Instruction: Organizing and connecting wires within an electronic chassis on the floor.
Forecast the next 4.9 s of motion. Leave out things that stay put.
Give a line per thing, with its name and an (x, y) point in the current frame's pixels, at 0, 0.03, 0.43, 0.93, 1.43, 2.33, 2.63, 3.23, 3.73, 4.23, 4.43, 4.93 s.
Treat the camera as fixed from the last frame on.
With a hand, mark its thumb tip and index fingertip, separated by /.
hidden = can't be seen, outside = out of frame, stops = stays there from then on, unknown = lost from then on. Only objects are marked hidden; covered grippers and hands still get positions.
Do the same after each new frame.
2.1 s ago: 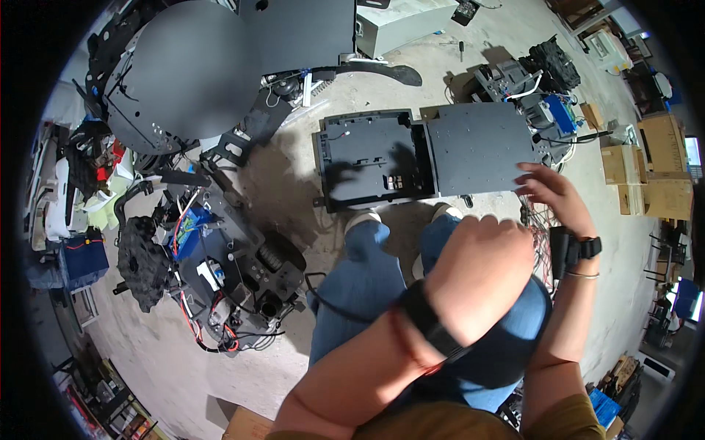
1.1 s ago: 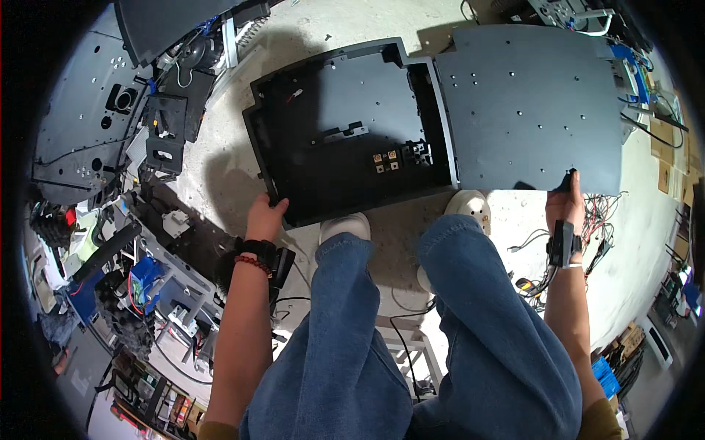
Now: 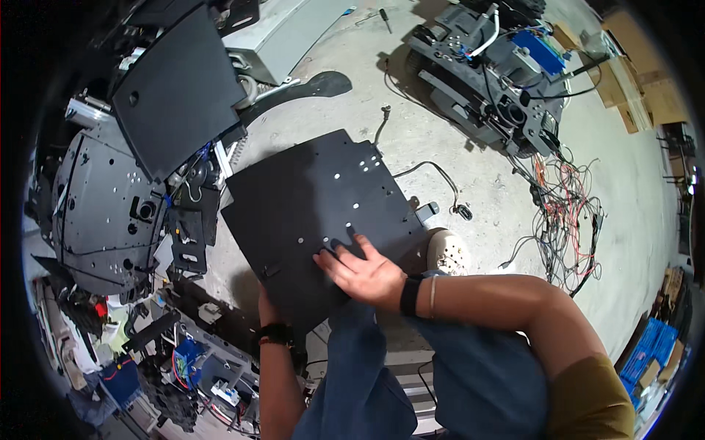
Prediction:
dark metal chassis box with hinged lid: (322, 222) (321, 223) (328, 218) (337, 214) (351, 225) (402, 258) (354, 220) (344, 212) (323, 219) (325, 216) (329, 215) (332, 210)
left hand: (263, 278)/(280, 270) (262, 279)/(280, 271) (252, 279)/(281, 273) (291, 280)/(285, 280) (272, 267)/(268, 277) (293, 280)/(295, 281) (262, 263)/(260, 250) (293, 286)/(280, 271) (288, 289)/(272, 275) (286, 281)/(277, 275) (290, 277)/(282, 275) (292, 261)/(281, 263)
right hand: (348, 276)/(322, 257) (347, 275)/(321, 257) (339, 285)/(314, 269) (429, 198)/(432, 202) (445, 185)/(450, 193) (510, 191)/(513, 204) (452, 155)/(453, 168) (430, 197)/(431, 202) (414, 198)/(412, 200) (421, 210)/(422, 197) (425, 213)/(426, 196) (429, 216)/(430, 200)

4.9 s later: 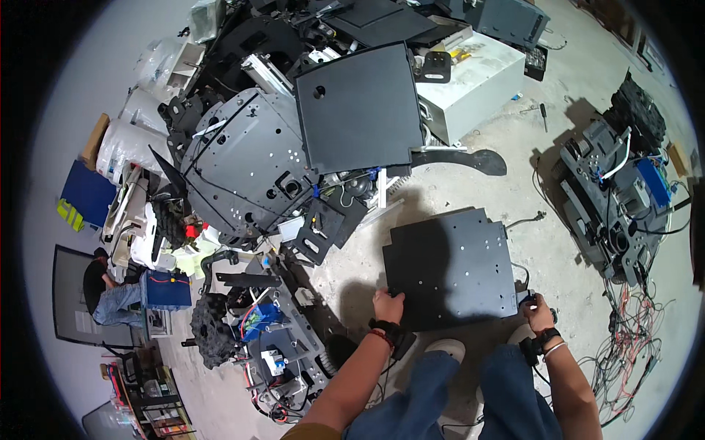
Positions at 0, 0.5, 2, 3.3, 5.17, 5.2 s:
dark metal chassis box with hinged lid: (452, 271) (450, 272) (452, 271) (438, 265) stops
left hand: (402, 295)/(391, 291) (398, 289)/(388, 287) (404, 290)/(394, 291) (375, 284)/(369, 301) (467, 360)/(462, 342) (464, 357)/(458, 339)
right hand: (525, 309)/(531, 297) (526, 314)/(527, 307) (534, 319)/(533, 315) (539, 327)/(537, 322) (609, 277)/(610, 279) (607, 277)/(608, 279)

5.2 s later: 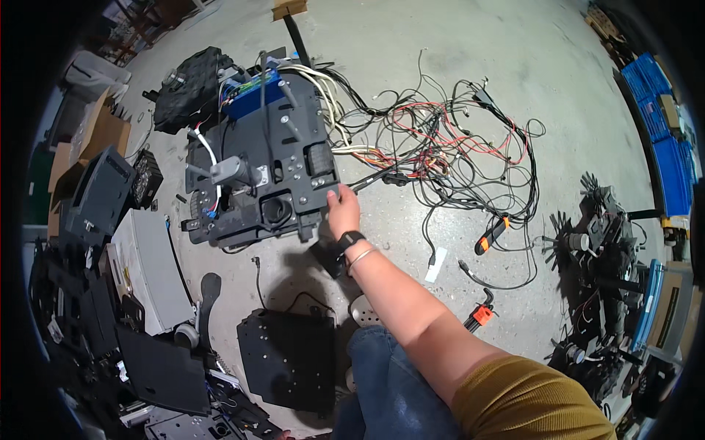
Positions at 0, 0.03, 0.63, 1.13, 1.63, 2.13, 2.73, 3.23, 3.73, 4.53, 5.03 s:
tangle of black and red wires: (446, 148) (446, 148) (446, 148) (446, 148) (446, 148) (446, 148) (465, 157) (477, 164) (625, 230) (563, 217) (498, 172)
left hand: outside/(295, 439) outside/(294, 439) outside/(306, 436) outside outside outside (582, 384)/(583, 348) (409, 307)/(388, 289) (509, 260)/(487, 251) (459, 341)/(441, 324) (419, 351)/(419, 329)
right hand: (334, 189)/(340, 184) (332, 195)/(338, 190) (433, 280)/(429, 275) (437, 268)/(431, 260) (485, 287)/(483, 283) (529, 305)/(526, 300) (522, 228)/(524, 229) (534, 219)/(531, 219) (677, 279)/(675, 279) (646, 150)/(643, 133) (444, 144)/(446, 133)

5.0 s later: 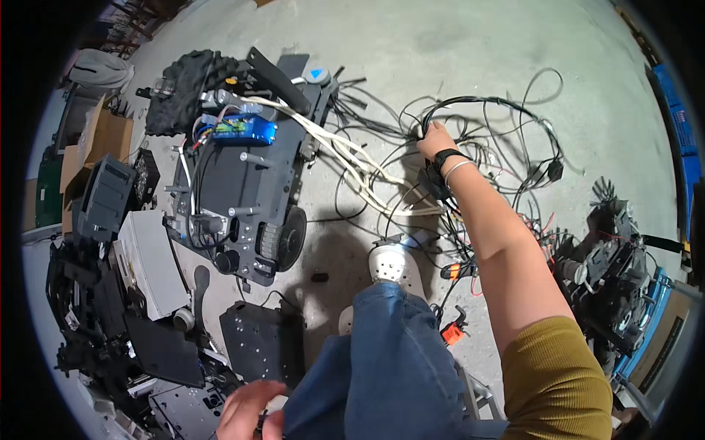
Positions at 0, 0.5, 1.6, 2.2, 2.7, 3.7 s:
tangle of black and red wires: (490, 176) (475, 196) (464, 187) (470, 179) stops
bundle of thick white cables: (355, 165) (350, 175) (325, 199) (289, 221) (292, 238) (225, 186)
left hand: (274, 403)/(277, 386) (267, 302)/(272, 275) (321, 188)/(319, 187) (293, 214)/(293, 209) (274, 225)/(282, 216) (205, 154)/(213, 118)
right hand: (423, 144)/(429, 129) (396, 204)/(404, 205) (462, 151)/(473, 152) (358, 274)/(349, 237) (439, 310)/(429, 271) (274, 291)/(276, 268)

